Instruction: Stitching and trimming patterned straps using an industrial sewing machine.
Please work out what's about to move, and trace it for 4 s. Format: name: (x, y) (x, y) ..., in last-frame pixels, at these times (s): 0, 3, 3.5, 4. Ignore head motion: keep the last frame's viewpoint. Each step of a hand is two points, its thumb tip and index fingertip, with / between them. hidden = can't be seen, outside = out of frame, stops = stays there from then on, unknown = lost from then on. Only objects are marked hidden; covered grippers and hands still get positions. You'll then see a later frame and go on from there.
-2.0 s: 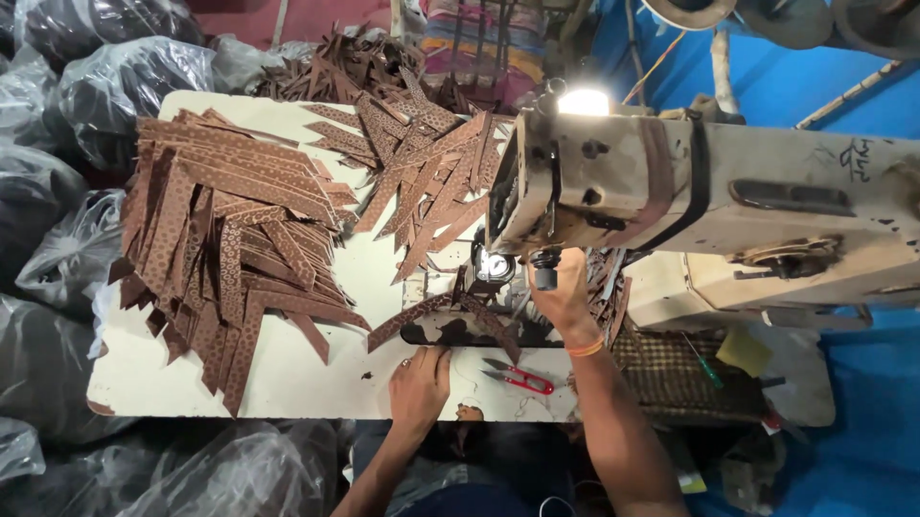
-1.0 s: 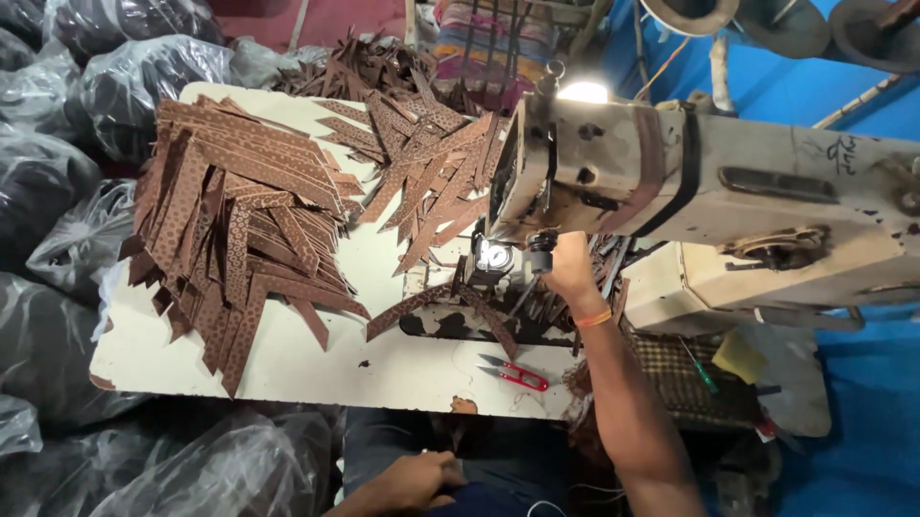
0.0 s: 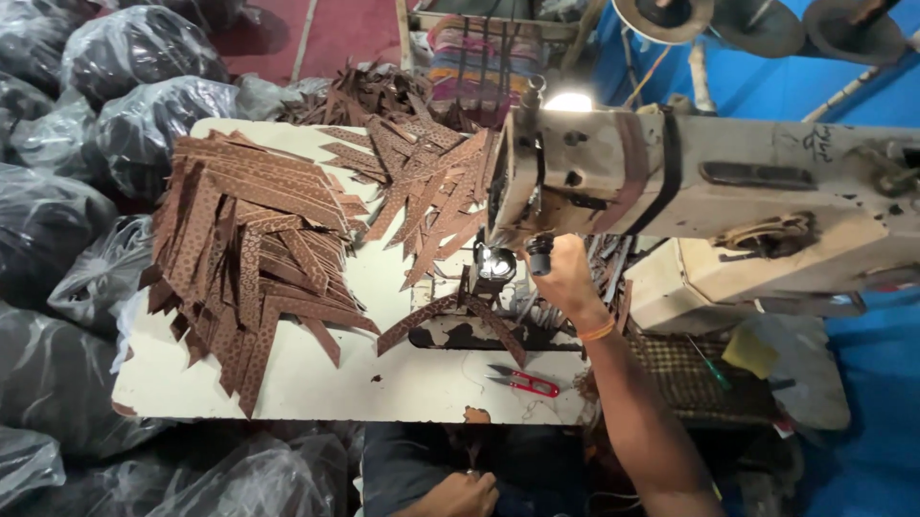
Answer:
right hand: (521, 250)/(538, 259) (769, 334)/(776, 334) (790, 308)/(768, 320) (752, 305)/(747, 311)

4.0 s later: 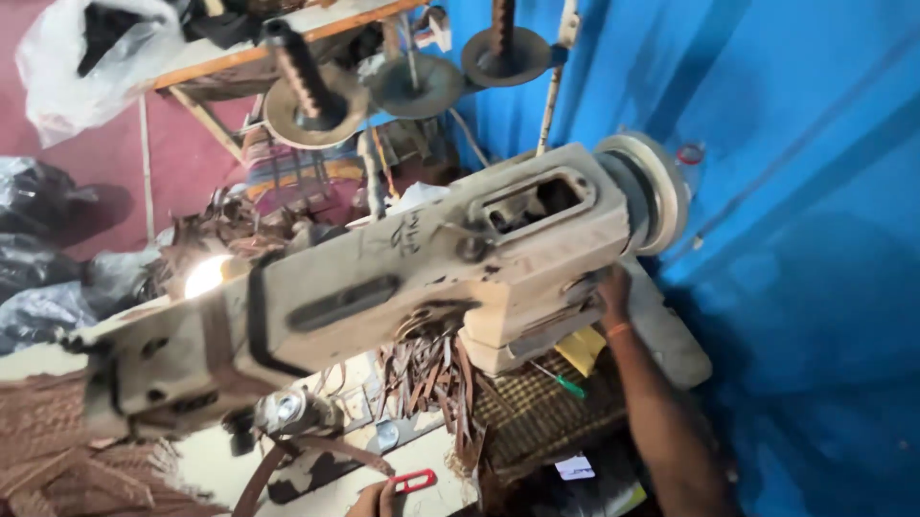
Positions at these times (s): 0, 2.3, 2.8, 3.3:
right hand: (601, 259)/(603, 265) (608, 292)/(606, 297) (588, 268)/(588, 257) (602, 250)/(597, 245)

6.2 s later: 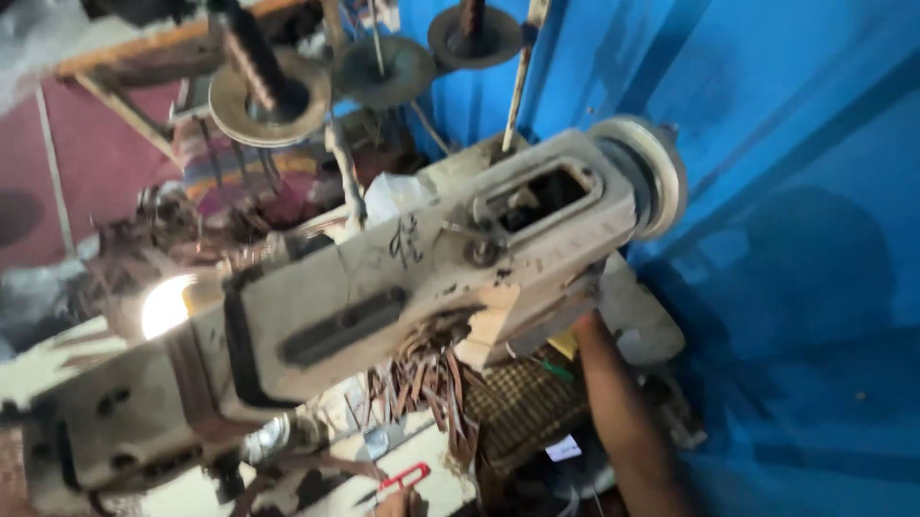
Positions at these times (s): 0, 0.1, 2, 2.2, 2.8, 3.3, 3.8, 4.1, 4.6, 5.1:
right hand: (709, 250)/(709, 240) (705, 255)/(706, 246) (598, 322)/(596, 306) (601, 321)/(601, 304) (608, 392)/(625, 377) outside/(378, 511) (299, 482)/(293, 471) (286, 450)/(284, 435) (290, 430)/(297, 421) outside/(369, 515)

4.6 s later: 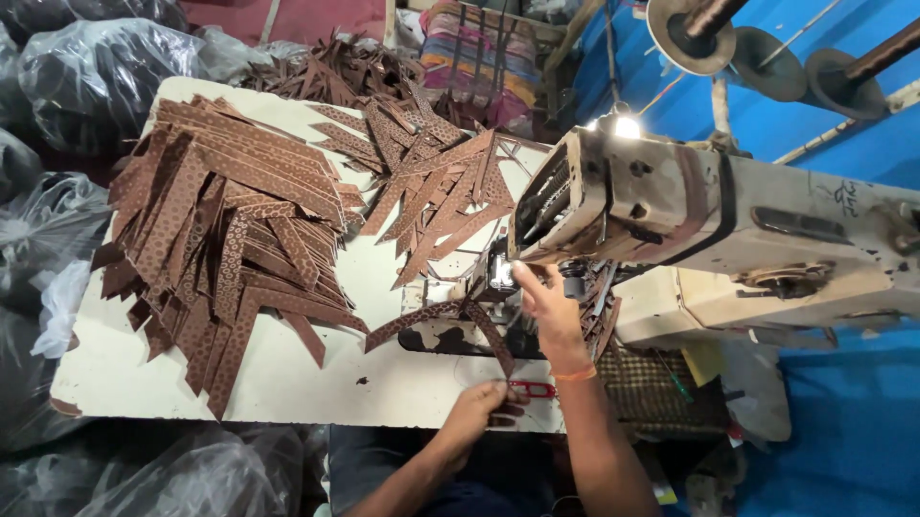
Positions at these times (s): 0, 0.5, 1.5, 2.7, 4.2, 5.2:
red thread snips: (528, 388) (528, 388) (521, 396) (526, 365) stops
V-shaped brown patterned strap: (453, 309) (453, 309) (453, 309) (453, 309) (470, 341) (491, 307)
thin dark brown strip: hidden hidden hidden hidden (459, 355) (496, 312)
left hand: (502, 382)/(517, 397) (466, 326)/(476, 332) (444, 460)/(442, 460) (448, 377)/(442, 376) (452, 346)/(449, 334) (483, 299)/(486, 282)
right hand: (521, 272)/(522, 269) (538, 391)/(541, 373) (514, 399)/(517, 394) (540, 268)/(540, 275) (539, 338)/(530, 322) (515, 322)/(512, 286)

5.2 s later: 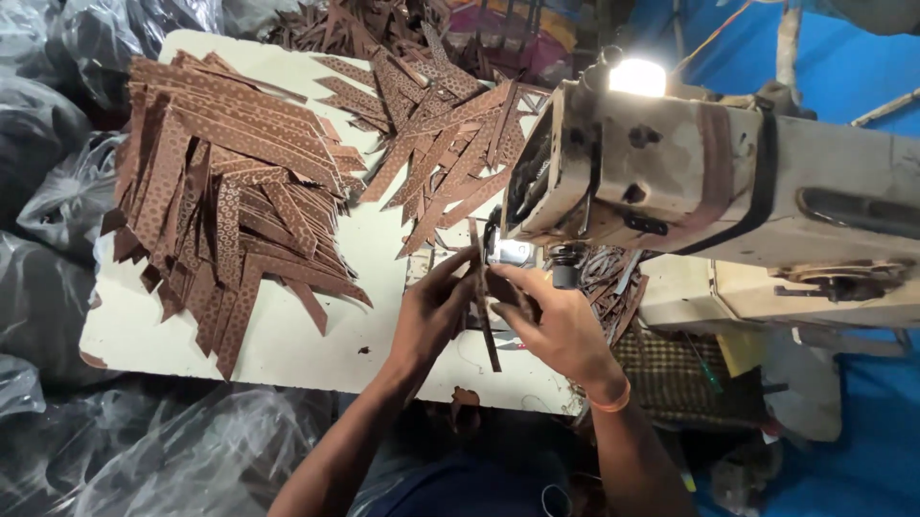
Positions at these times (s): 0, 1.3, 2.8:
V-shaped brown patterned strap: (489, 283) (497, 237) (496, 265)
thin dark brown strip: (482, 294) (489, 242) hidden
left hand: (470, 279)/(476, 260) (482, 248)/(476, 228) (471, 248)/(476, 260)
right hand: (500, 308)/(498, 268) (518, 266)/(498, 237) (491, 336)/(499, 299)

